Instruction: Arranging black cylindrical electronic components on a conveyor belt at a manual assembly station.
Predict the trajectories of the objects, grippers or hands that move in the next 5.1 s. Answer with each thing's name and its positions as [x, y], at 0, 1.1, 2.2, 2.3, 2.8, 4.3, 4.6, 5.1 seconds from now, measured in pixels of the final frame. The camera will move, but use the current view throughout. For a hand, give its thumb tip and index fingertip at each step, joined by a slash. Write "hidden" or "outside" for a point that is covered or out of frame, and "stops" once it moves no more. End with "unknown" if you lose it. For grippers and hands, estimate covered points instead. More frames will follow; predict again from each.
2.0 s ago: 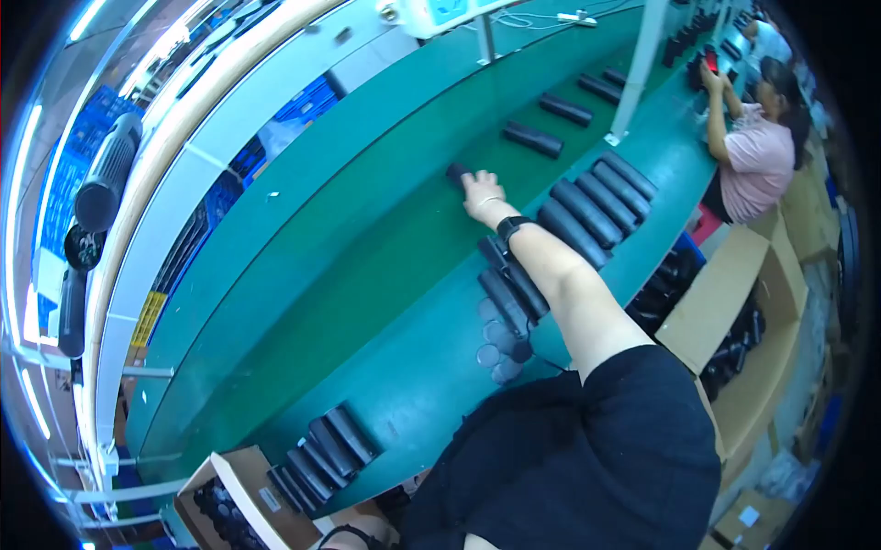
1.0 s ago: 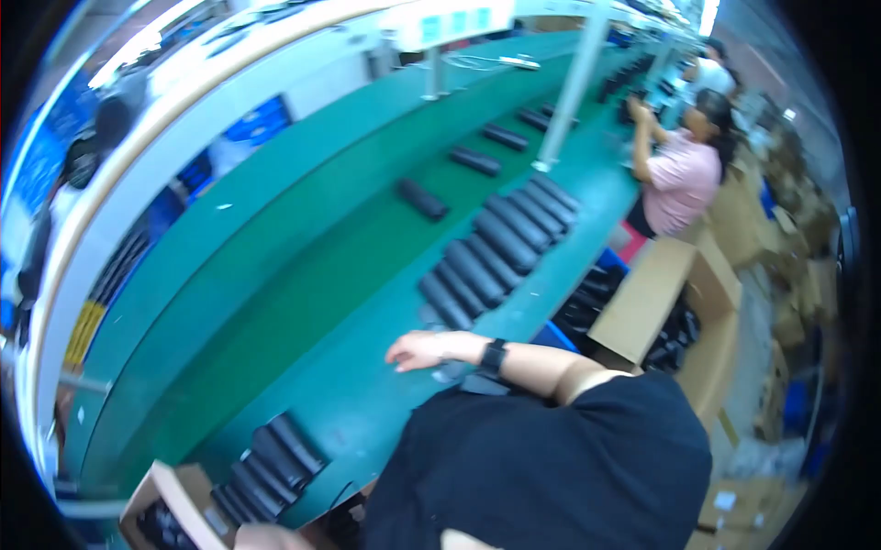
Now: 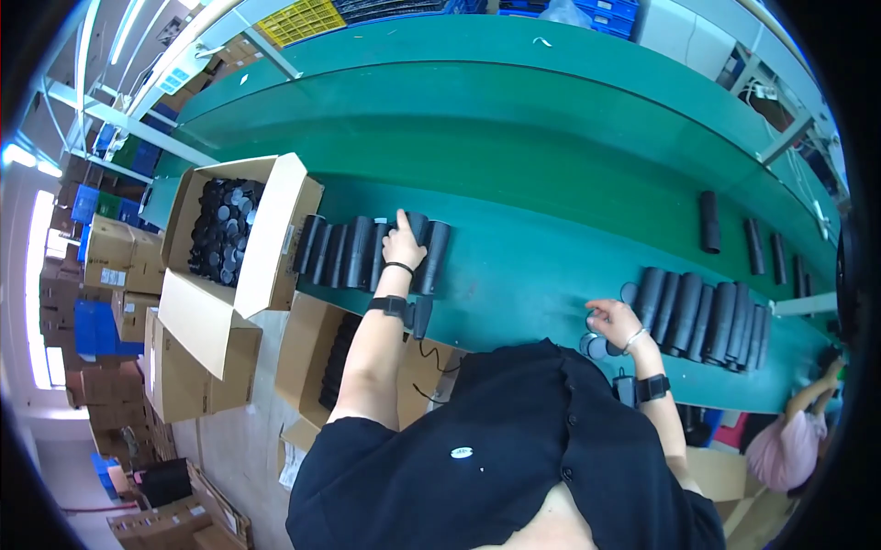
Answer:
black cylindrical tube: [413, 245] [524, 272] [523, 276] [530, 281] [532, 282] [531, 276] [536, 286] [544, 282]
round black end cap: hidden [623, 298] [616, 274] [626, 274] [630, 278] [598, 286] [586, 283] [558, 276]
left hand: [423, 252]/[397, 209] [533, 279]/[523, 243] [535, 279]/[526, 243] [542, 289]/[538, 251] [543, 290]/[541, 254] [549, 288]/[541, 249] [552, 299]/[552, 262] [554, 301]/[555, 263]
right hand: [590, 322]/[589, 306] [617, 305]/[618, 294] [631, 270]/[619, 251] [646, 272]/[629, 251] [655, 280]/[636, 252] [623, 288]/[596, 262] [595, 293]/[587, 264] [563, 298]/[555, 261]

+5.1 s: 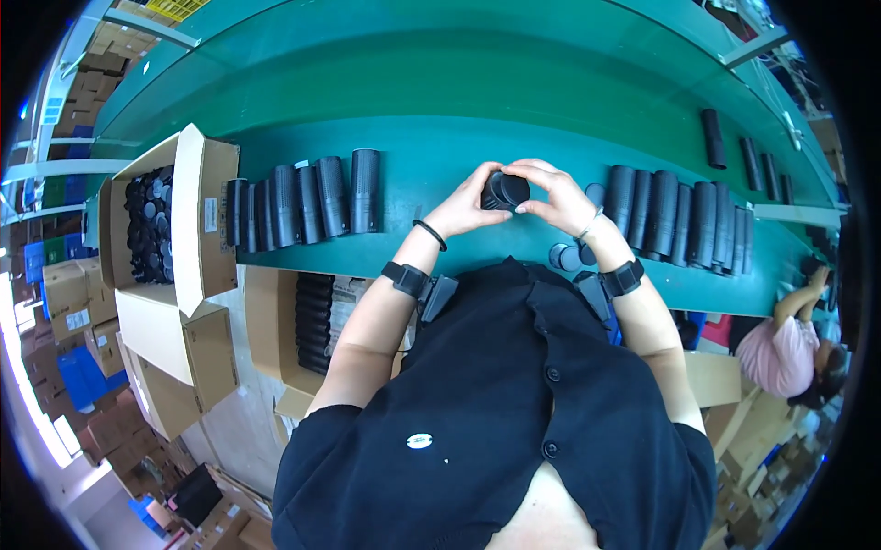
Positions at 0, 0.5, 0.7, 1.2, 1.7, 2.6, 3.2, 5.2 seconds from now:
black cylindrical tube: [497, 195] [495, 196] [491, 195] [483, 192] [488, 194] [481, 193] [498, 172] [670, 110]
black cylindrical tube: [365, 191] [365, 191] [365, 191] [365, 191] [365, 191] [365, 191] [365, 191] [479, 177]
round black end cap: [512, 188] [511, 188] [509, 188] [501, 188] [508, 190] [496, 195] [459, 181] hidden
left hand: [512, 217]/[505, 173] [518, 221]/[506, 170] [522, 221]/[507, 172] [512, 216]/[499, 173] [516, 204]/[505, 174] [509, 210]/[496, 164] [461, 160]/[473, 147] [484, 190]/[476, 172]
right hand: [522, 212]/[506, 171] [520, 210]/[508, 169] [519, 210]/[507, 170] [512, 210]/[497, 172] [514, 210]/[504, 173] [504, 192]/[493, 176] [492, 209]/[486, 169] [567, 180]/[560, 170]

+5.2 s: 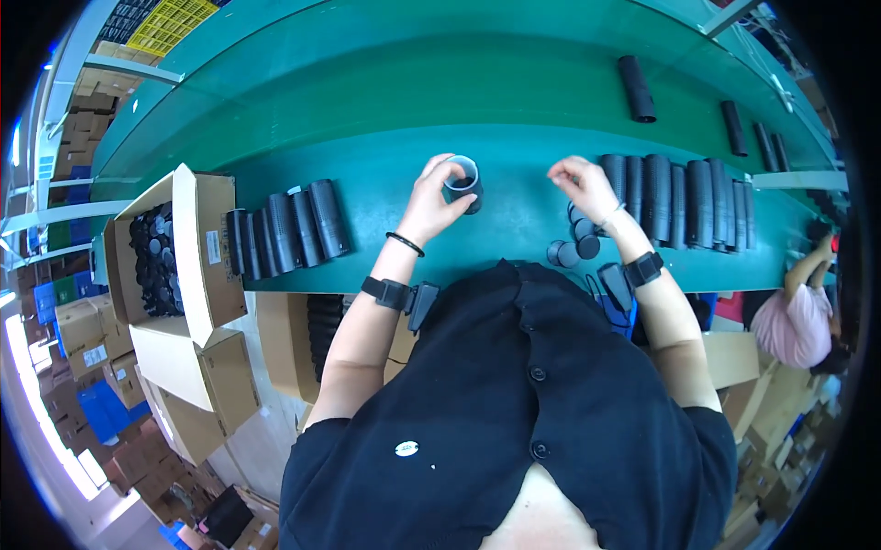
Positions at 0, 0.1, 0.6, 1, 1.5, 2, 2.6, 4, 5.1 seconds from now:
black cylindrical tube: [464, 186] [472, 189] [477, 196] [479, 198] [480, 197] [476, 199] [472, 199] [504, 216] [502, 195]
left hand: [472, 198]/[462, 180] [482, 207]/[471, 197] [487, 214]/[478, 196] [486, 192]/[485, 174] [479, 182]/[479, 175] [480, 186]/[475, 176] [492, 207]/[474, 172] [522, 232]/[525, 187] [520, 216]/[507, 174]
right hand: [554, 177]/[546, 167] [531, 190]/[512, 176] [508, 191]/[485, 184] [508, 200]/[498, 197] [510, 195]/[497, 191] [500, 212]/[489, 169] [563, 244]/[549, 222] [549, 174]/[534, 161] [543, 199]/[532, 160]

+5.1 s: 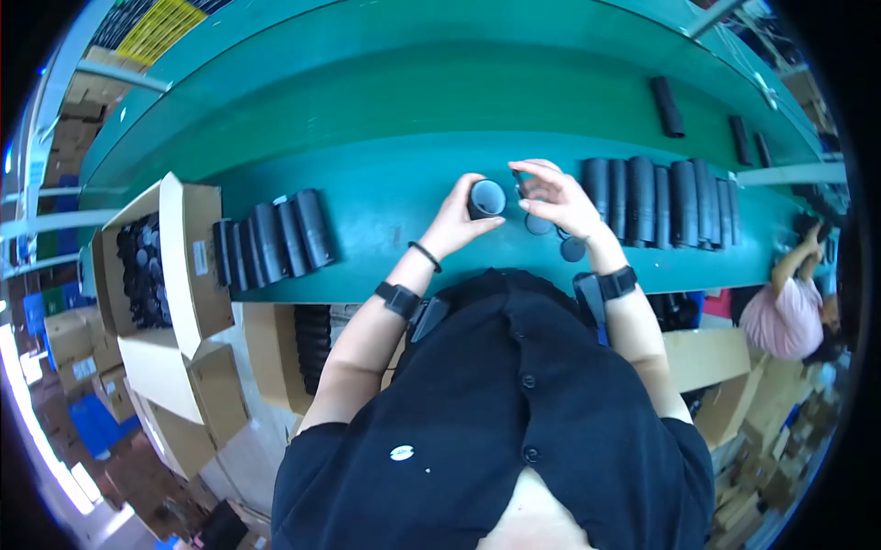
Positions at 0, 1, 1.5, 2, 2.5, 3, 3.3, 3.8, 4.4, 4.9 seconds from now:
black cylindrical tube: [483, 202] [468, 212] [468, 215] [466, 215] [466, 214] [463, 215] [465, 213] [468, 215] [452, 209] [517, 132]
round black end cap: [520, 183] [494, 203] [497, 207] [494, 207] [495, 206] [492, 206] [486, 208] [477, 215] [455, 199] hidden
left hand: [502, 222]/[488, 182] [507, 216]/[495, 189] [512, 231]/[497, 192] [509, 227]/[494, 190] [508, 227]/[495, 190] [505, 223]/[493, 193] [495, 215]/[486, 186] [495, 227]/[481, 181] [473, 220]/[449, 166] [517, 160]/[506, 139]
right hand: [524, 205]/[512, 166] [503, 220]/[491, 187] [510, 222]/[493, 192] [510, 222]/[490, 191] [511, 220]/[491, 191] [504, 222]/[486, 192] [491, 220]/[482, 188] [481, 211]/[468, 197] [459, 178]/[453, 186] [573, 219]/[559, 211]

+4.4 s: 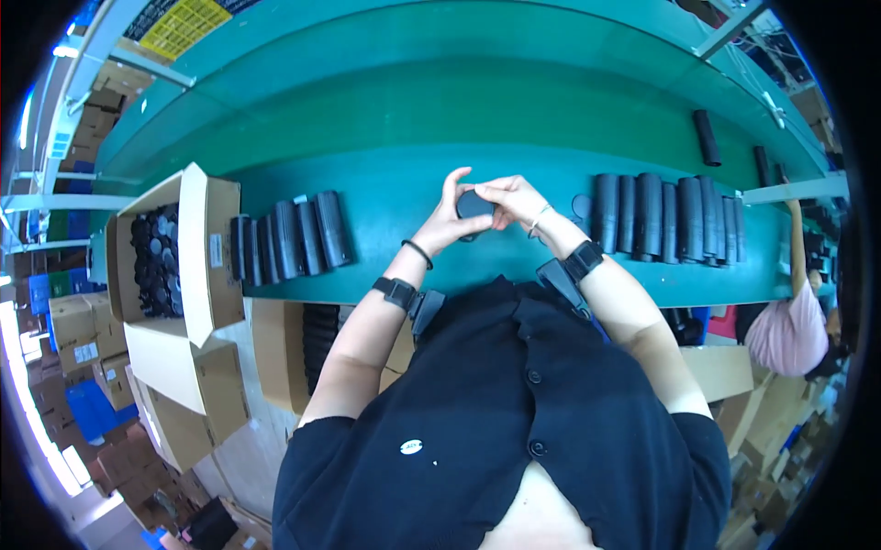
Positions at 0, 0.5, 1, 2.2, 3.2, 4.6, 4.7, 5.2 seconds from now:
black cylindrical tube: [474, 213] [533, 144] [596, 106] [676, 123] stops
black cylindrical tube: hidden hidden [758, 232] [750, 158] stops
black cylindrical tube: hidden [704, 219] [704, 219] [704, 219] [694, 215] [694, 139] stops
black cylindrical tube: hidden [654, 216] [654, 216] [654, 216] [654, 216] [659, 209] [658, 211] [562, 122]
left hand: [492, 226]/[470, 173] [536, 171]/[526, 151] [601, 122]/[581, 113] [661, 191]/[660, 179] [607, 187]/[606, 183] [653, 235]/[628, 206] [651, 234]/[628, 204] [568, 136]/[546, 126]
right hand: [480, 185]/[474, 192] [587, 230]/[574, 222] [708, 269]/[708, 262] [745, 169]/[755, 165] [690, 237]/[706, 196] [658, 261]/[677, 221] [657, 259]/[677, 218] [668, 244]/[691, 211]

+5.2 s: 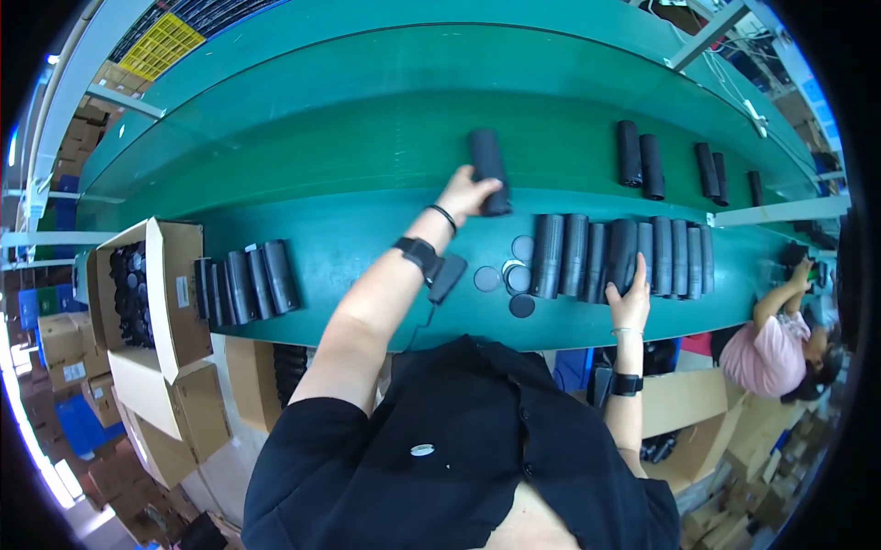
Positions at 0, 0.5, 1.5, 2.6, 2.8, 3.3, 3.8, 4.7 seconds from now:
black cylindrical tube: [489, 172] [435, 132] [394, 159] hidden hidden hidden hidden hidden
black cylindrical tube: [621, 257] [500, 136] [493, 164] hidden hidden hidden hidden hidden
handful of round black caps: hidden hidden hidden hidden hidden [178, 276] [167, 286] [127, 298]
left hand: [502, 182]/[484, 169] [460, 149]/[433, 133] [249, 376]/[251, 371] [151, 302]/[147, 307] [161, 300]/[153, 316] [161, 287]/[165, 302] [146, 286]/[163, 290] [118, 293]/[132, 290]
right hand: [615, 286]/[642, 252] [518, 167]/[535, 131] [342, 225]/[335, 215] [137, 269]/[144, 256] [171, 261]/[171, 228] [179, 276]/[174, 236] [170, 296]/[162, 260] [141, 312]/[118, 284]

